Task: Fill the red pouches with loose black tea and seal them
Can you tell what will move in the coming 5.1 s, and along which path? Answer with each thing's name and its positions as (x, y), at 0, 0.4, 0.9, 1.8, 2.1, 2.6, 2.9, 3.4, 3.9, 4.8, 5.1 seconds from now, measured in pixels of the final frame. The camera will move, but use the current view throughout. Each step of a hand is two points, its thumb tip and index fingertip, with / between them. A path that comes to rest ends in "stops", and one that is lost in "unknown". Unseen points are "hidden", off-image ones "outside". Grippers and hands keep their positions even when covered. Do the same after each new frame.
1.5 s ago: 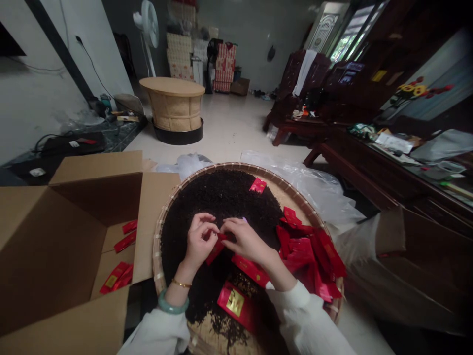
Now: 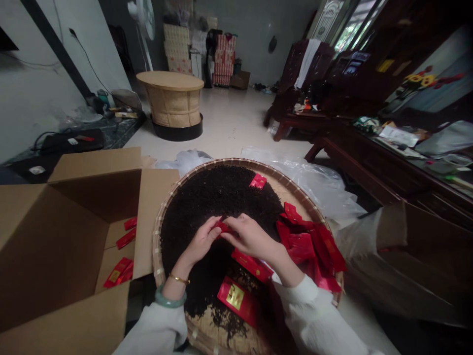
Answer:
red foil pouch with gold label: (222, 229) (219, 236) (209, 235) (208, 238) (208, 239) (209, 242) (208, 247) (217, 242) (223, 235) (221, 239) (221, 238)
left hand: (220, 227)/(223, 219) (223, 229)/(226, 217) (204, 219)/(218, 223) unknown
right hand: (222, 234)/(224, 235) (222, 233)/(223, 240) (235, 222)/(228, 220) (229, 250)/(221, 244) (239, 226)/(237, 222) (223, 230)/(211, 219) (218, 255)/(216, 241) (224, 228)/(230, 238) (221, 230)/(230, 238) (227, 224)/(230, 231) (226, 221)/(225, 208)

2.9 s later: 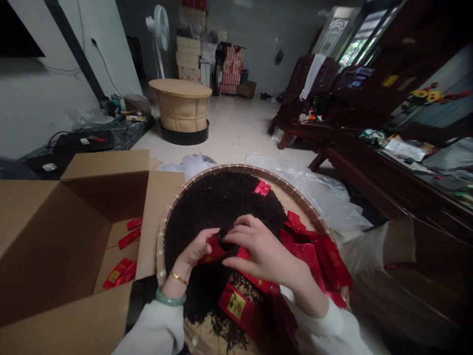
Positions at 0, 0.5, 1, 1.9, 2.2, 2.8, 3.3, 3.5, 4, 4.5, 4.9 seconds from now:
red foil pouch with gold label: (213, 250) (222, 246) (227, 239) (225, 244) (225, 243) (220, 241) (227, 244) (227, 244) (224, 249) (221, 250) (222, 236)
left hand: (210, 247)/(231, 238) (218, 234)/(232, 241) (236, 257)/(237, 242) (230, 232)/(235, 230) (230, 234)/(231, 227) (221, 224)/(221, 223) (224, 225)/(223, 229) (225, 227)/(223, 227) (228, 231)/(226, 232) (225, 228)/(223, 229) (230, 240)/(229, 226)
right hand: (223, 259)/(221, 245) (228, 232)/(234, 243) (225, 234)/(234, 243) (231, 228)/(234, 236) (230, 226)/(230, 212) (226, 226)/(233, 224) (231, 223)/(235, 227) (229, 225)/(233, 221) (227, 228)/(230, 229) (222, 238)/(225, 236) (226, 237)/(227, 229)

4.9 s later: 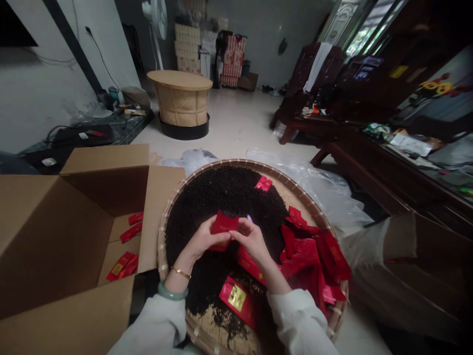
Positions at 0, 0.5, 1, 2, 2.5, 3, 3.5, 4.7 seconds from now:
red foil pouch with gold label: (223, 232) (223, 233) (223, 233) (218, 234) (215, 236) (214, 236) (214, 235) (221, 243)
left hand: (231, 235)/(230, 221) (230, 241)/(229, 233) (237, 251)/(234, 229) (223, 235)/(228, 227) (213, 237)/(227, 233) (213, 237)/(226, 232) (215, 234)/(227, 229) (221, 239)/(229, 245)
right hand: (227, 233)/(229, 224) (224, 236)/(225, 238) (230, 240)/(228, 241) (243, 232)/(239, 233) (230, 246)/(219, 234) (230, 242)/(222, 234) (243, 227)/(241, 221) (231, 241)/(220, 233)

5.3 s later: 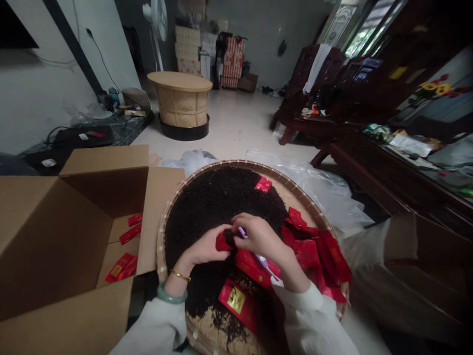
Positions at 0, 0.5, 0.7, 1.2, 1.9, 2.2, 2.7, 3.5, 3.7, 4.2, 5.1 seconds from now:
red foil pouch with gold label: (223, 242) (222, 239) (218, 249) (220, 236) (221, 238) (221, 236) (226, 237) (228, 246) (226, 248) (226, 254) (217, 240)
purple handheld heat sealer: (256, 250) (256, 250) (256, 250) (256, 250) (256, 250) (256, 250) (256, 250) (256, 250) (256, 250) (256, 250) (250, 238)
left hand: (229, 255)/(237, 234) (230, 246)/(234, 226) (229, 242)/(232, 224) (220, 218)/(234, 234) (217, 223)/(233, 233) (226, 232)/(233, 228) (230, 231)/(231, 226) (227, 229)/(226, 233) (224, 227)/(222, 236) (226, 229)/(223, 233) (227, 230)/(227, 225)
right hand: (237, 237)/(232, 235) (225, 245)/(222, 235) (228, 228)/(226, 233) (223, 223)/(226, 227) (220, 234)/(220, 233) (224, 227)/(224, 226) (228, 221)/(234, 225) (227, 226)/(234, 232) (226, 226)/(230, 228) (226, 228)/(228, 230) (248, 243)/(252, 229)

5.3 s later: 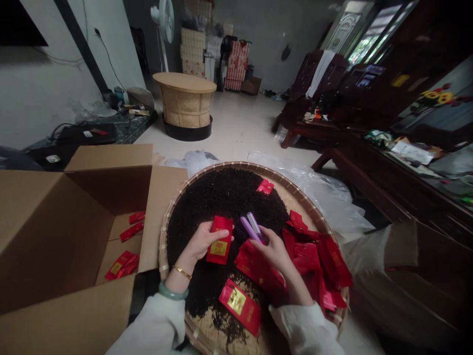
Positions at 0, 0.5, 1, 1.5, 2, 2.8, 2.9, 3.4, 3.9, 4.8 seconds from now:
red foil pouch with gold label: (220, 241) (221, 251) (220, 251) (220, 249) (219, 250) (220, 249) (220, 249) (219, 250) (220, 247) (218, 253)
purple handheld heat sealer: (256, 234) (239, 232) (238, 231) (240, 228) (239, 227) (238, 227) (238, 227) (238, 228) (247, 219) (257, 230)
left hand: (230, 232)/(230, 226) (234, 244)/(234, 238) (235, 248)/(232, 237) (222, 218)/(234, 237) (222, 223)/(236, 235) (221, 224)/(236, 238) (220, 224)/(236, 238) (222, 223)/(236, 237) (222, 221)/(237, 236) (232, 228)/(226, 232)
right hand: (251, 240)/(253, 227) (236, 241)/(234, 227) (237, 235)/(232, 229) (238, 230)/(233, 227) (236, 232)/(233, 228) (236, 231)/(232, 228) (236, 231)/(232, 228) (236, 231)/(231, 228) (244, 224)/(241, 218) (230, 228)/(232, 236)

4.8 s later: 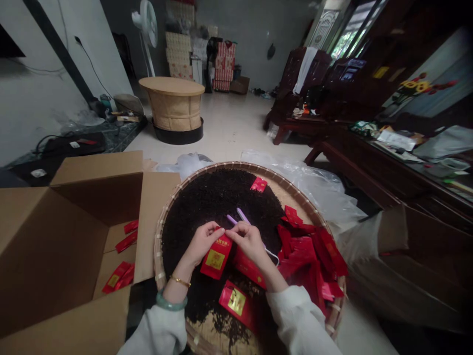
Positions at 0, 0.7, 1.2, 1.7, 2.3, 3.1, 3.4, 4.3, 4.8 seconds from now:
red foil pouch with gold label: (217, 255) (221, 264) (123, 215) (111, 238) stops
red foil pouch with gold label: (247, 267) (247, 267) (247, 267) (243, 252) (217, 241) (209, 248) (213, 251) (217, 255) (226, 247)
left hand: (226, 229)/(221, 234) (227, 231)/(225, 241) (211, 218)/(218, 221) (216, 220)/(219, 219) (223, 227)/(232, 225) (218, 223)/(226, 239) (223, 227)/(230, 244) (232, 238)/(232, 252) (232, 240)/(233, 253)
right hand: (225, 230)/(228, 237) (225, 235)/(227, 238) (207, 221)/(201, 203) (248, 253)/(247, 251) (228, 227)/(225, 211) (224, 233)/(222, 237) (218, 244)/(223, 253) (220, 252)/(221, 257) (231, 248)/(227, 255)

